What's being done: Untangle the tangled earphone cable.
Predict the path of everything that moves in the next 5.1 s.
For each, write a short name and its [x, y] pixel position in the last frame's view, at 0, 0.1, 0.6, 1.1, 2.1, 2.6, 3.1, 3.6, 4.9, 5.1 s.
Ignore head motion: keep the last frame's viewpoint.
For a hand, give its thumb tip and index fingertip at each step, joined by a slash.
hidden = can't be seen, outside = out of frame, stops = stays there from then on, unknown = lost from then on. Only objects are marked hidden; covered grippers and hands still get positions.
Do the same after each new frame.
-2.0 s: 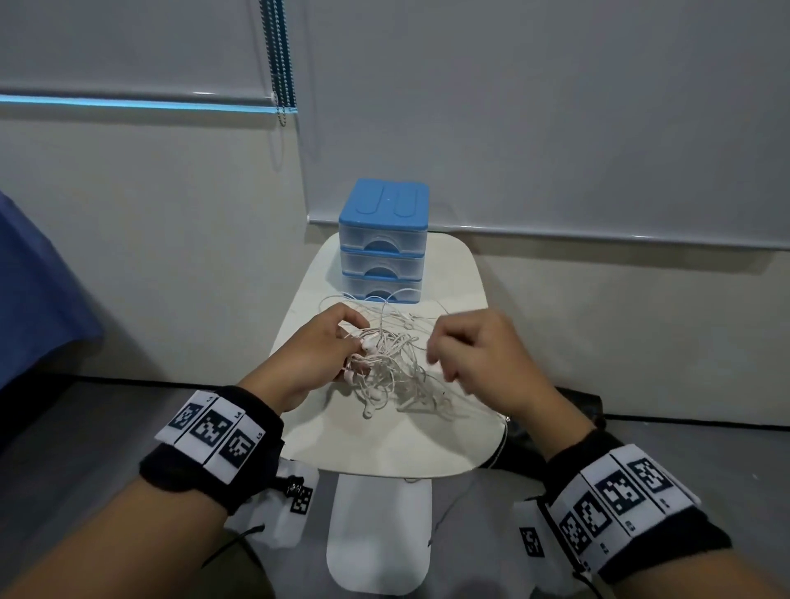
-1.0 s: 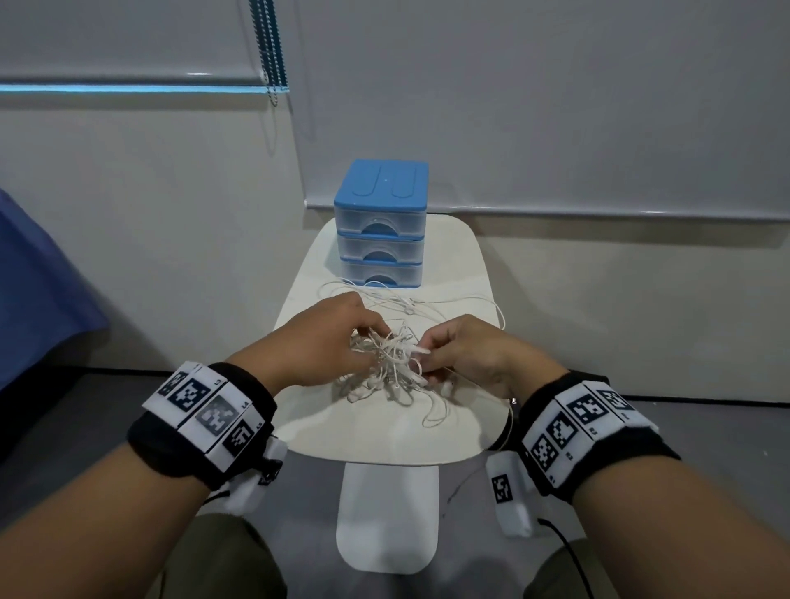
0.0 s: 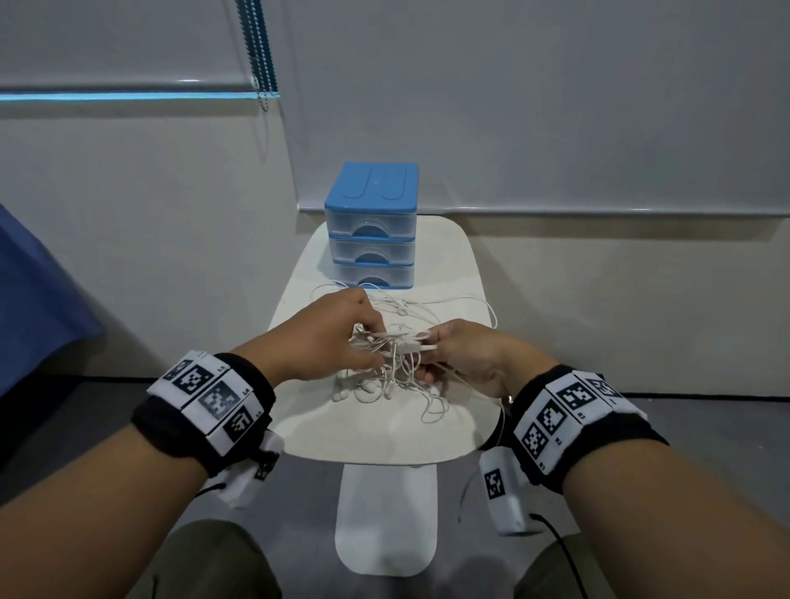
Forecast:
tangled bundle of white earphones: [399, 362] [399, 361] [379, 365] [340, 355] [381, 373] [368, 365] [385, 392] [375, 382] [363, 405] [369, 408]
left hand: [383, 366]/[384, 349] [386, 363]/[384, 350] [383, 334]/[361, 344] [351, 309]/[354, 318] [408, 325]/[402, 336] [380, 322]/[370, 322] [405, 355]/[412, 357] [385, 345]/[394, 358] [391, 359]/[367, 374] [399, 370]/[394, 377]
right hand: [413, 362]/[405, 367] [412, 362]/[407, 369] [398, 304]/[403, 306] [354, 322]/[354, 325] [431, 207]/[419, 190] [433, 326]/[414, 273] [537, 63]/[476, 62] [584, 49]/[514, 76] [527, 249]/[550, 277] [556, 276]/[577, 302]

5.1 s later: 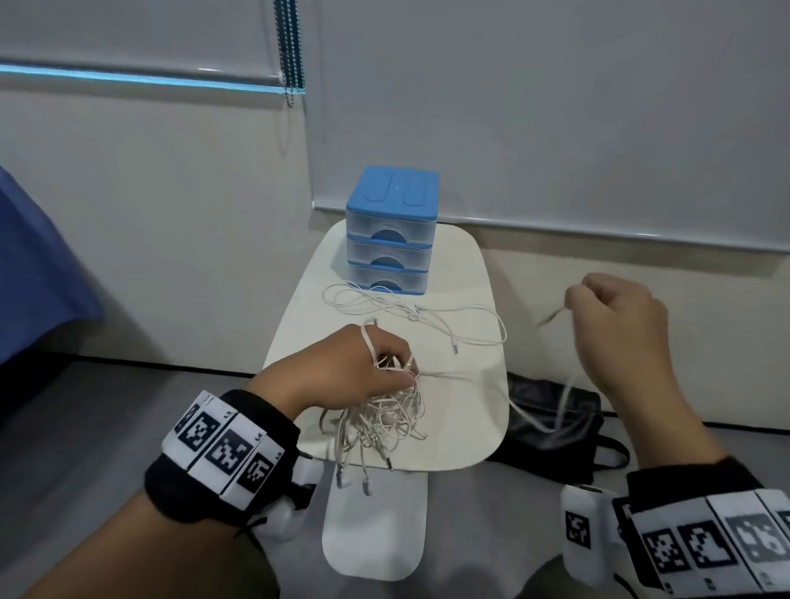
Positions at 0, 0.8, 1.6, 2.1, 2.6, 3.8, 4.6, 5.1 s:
tangled bundle of white earphones: [383, 413] [366, 408] [382, 392] [395, 396] [395, 405] [405, 417] [406, 398] [401, 387]
left hand: [414, 377]/[408, 384] [396, 369]/[388, 370] [409, 397]/[391, 320] [396, 386]/[379, 322] [384, 375]/[389, 353] [385, 376]/[391, 373] [412, 329]/[404, 315] [412, 333]/[399, 349]
right hand: [578, 297]/[598, 325] [489, 287]/[502, 285] [392, 368]/[417, 383] [516, 354]/[532, 367] [426, 410]/[427, 407] [417, 407]/[425, 410] [422, 319]/[417, 319] [460, 196]/[472, 219]

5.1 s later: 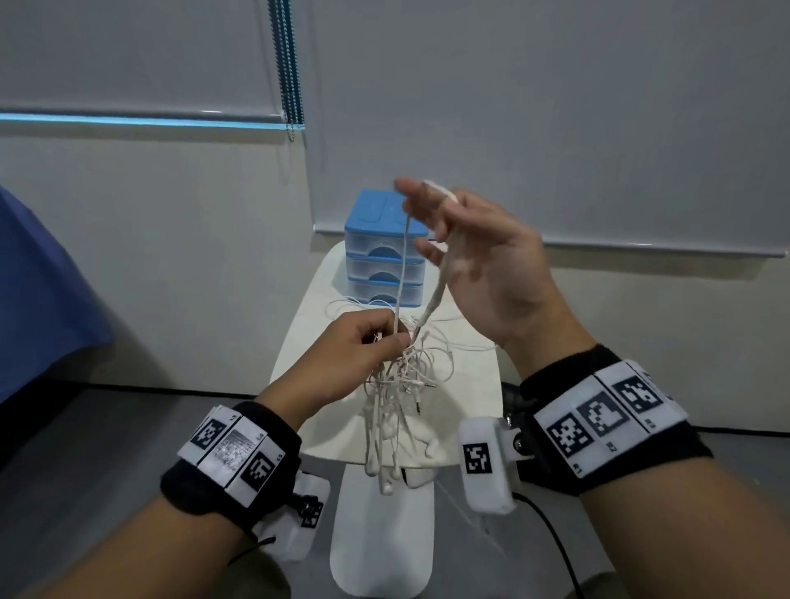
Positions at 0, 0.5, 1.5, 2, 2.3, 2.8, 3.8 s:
tangled bundle of white earphones: [397, 383] [382, 365] [374, 369] [362, 380] [376, 381] [366, 374] [366, 382]
left hand: [407, 337]/[396, 352] [402, 298]/[409, 320] [396, 311]/[395, 332] [394, 330]/[383, 342] [400, 335]/[385, 349] [397, 313]/[384, 339] [373, 410]/[378, 366]
right hand: [440, 211]/[451, 230] [416, 293]/[409, 212] [470, 126]/[492, 139] [420, 199]/[427, 229] [543, 99]/[551, 119] [385, 317]/[408, 322] [428, 356]/[403, 351]

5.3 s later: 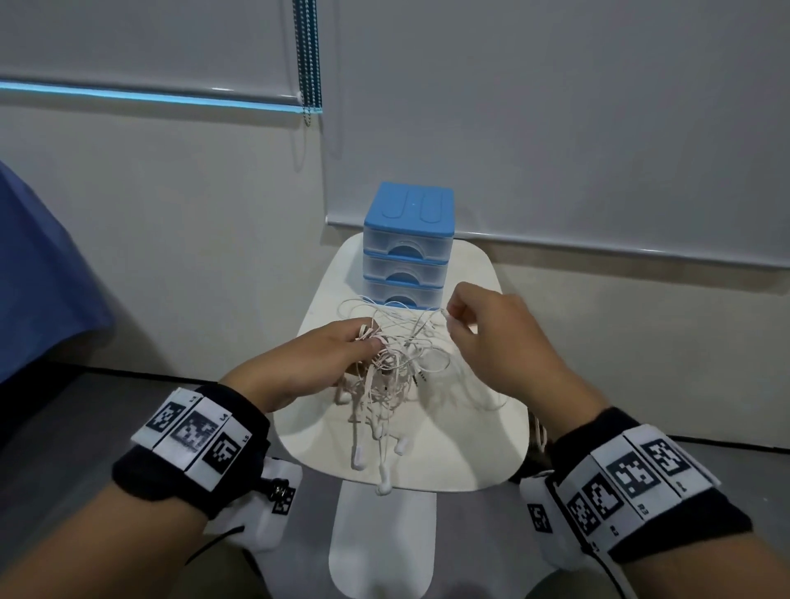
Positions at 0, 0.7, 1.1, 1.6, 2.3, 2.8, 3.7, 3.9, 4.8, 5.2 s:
tangled bundle of white earphones: [385, 374] [389, 351] [375, 370] [363, 367] [372, 385] [379, 384] [396, 356] [412, 374] [416, 396] [417, 384]
left hand: [382, 340]/[380, 357] [398, 318]/[411, 322] [374, 327]/[386, 307] [341, 328]/[347, 309] [371, 369]/[377, 368] [384, 358]/[391, 364] [396, 269]/[399, 273] [407, 275]/[422, 288] [426, 173]/[447, 195] [447, 283]/[457, 266]
right hand: [451, 317]/[452, 324] [429, 343]/[423, 341] [412, 356]/[418, 346] [410, 376]/[407, 357] [400, 380]/[403, 357] [407, 368]/[409, 351] [446, 317]/[453, 318] [474, 278]/[471, 286] [412, 305]/[416, 313] [461, 153]/[434, 183]

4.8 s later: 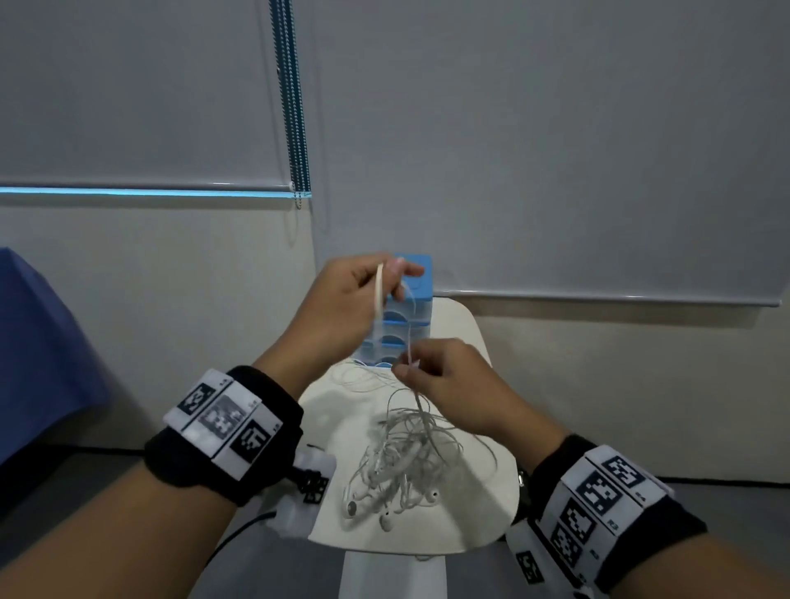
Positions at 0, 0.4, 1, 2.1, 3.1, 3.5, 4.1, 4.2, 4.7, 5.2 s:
tangled bundle of white earphones: [402, 457] [402, 445] [391, 439] [392, 450] [390, 440] [388, 440] [382, 441] [386, 439] [387, 424] [397, 437]
left hand: [397, 258]/[416, 274] [424, 347]/[432, 331] [413, 333]/[417, 360] [390, 454]/[404, 431] [389, 411]/[382, 417] [392, 410]/[386, 416] [396, 402]/[390, 405] [403, 398]/[398, 402] [421, 374]/[416, 372] [404, 371]/[412, 373]
right hand: [395, 369]/[399, 376] [424, 242]/[404, 266] [413, 330]/[403, 325] [454, 395]/[467, 405] [426, 443]/[442, 449] [432, 395]/[433, 389] [422, 390]/[417, 389] [422, 391]/[419, 390] [425, 390]/[423, 384] [416, 389]/[417, 369]

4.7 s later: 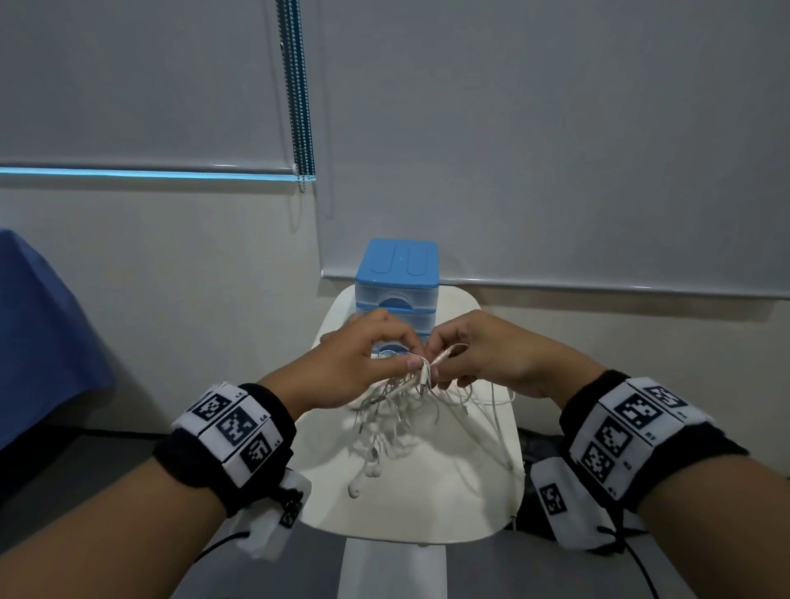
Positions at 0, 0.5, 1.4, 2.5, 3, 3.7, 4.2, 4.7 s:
tangled bundle of white earphones: [391, 411] [402, 425] [406, 406] [407, 439] [411, 428] [430, 449] [428, 446] [414, 434]
left hand: [428, 362]/[422, 359] [409, 358]/[417, 360] [367, 269]/[382, 250] [406, 223]/[425, 250] [433, 355]/[440, 353] [401, 427]/[430, 410] [406, 438]/[398, 433] [404, 419]/[392, 420]
right hand: [431, 378]/[429, 372] [421, 376]/[423, 357] [417, 339]/[426, 362] [400, 341]/[399, 353] [419, 207]/[409, 228] [494, 238]/[469, 226] [539, 334]/[533, 346] [432, 459]/[448, 462]

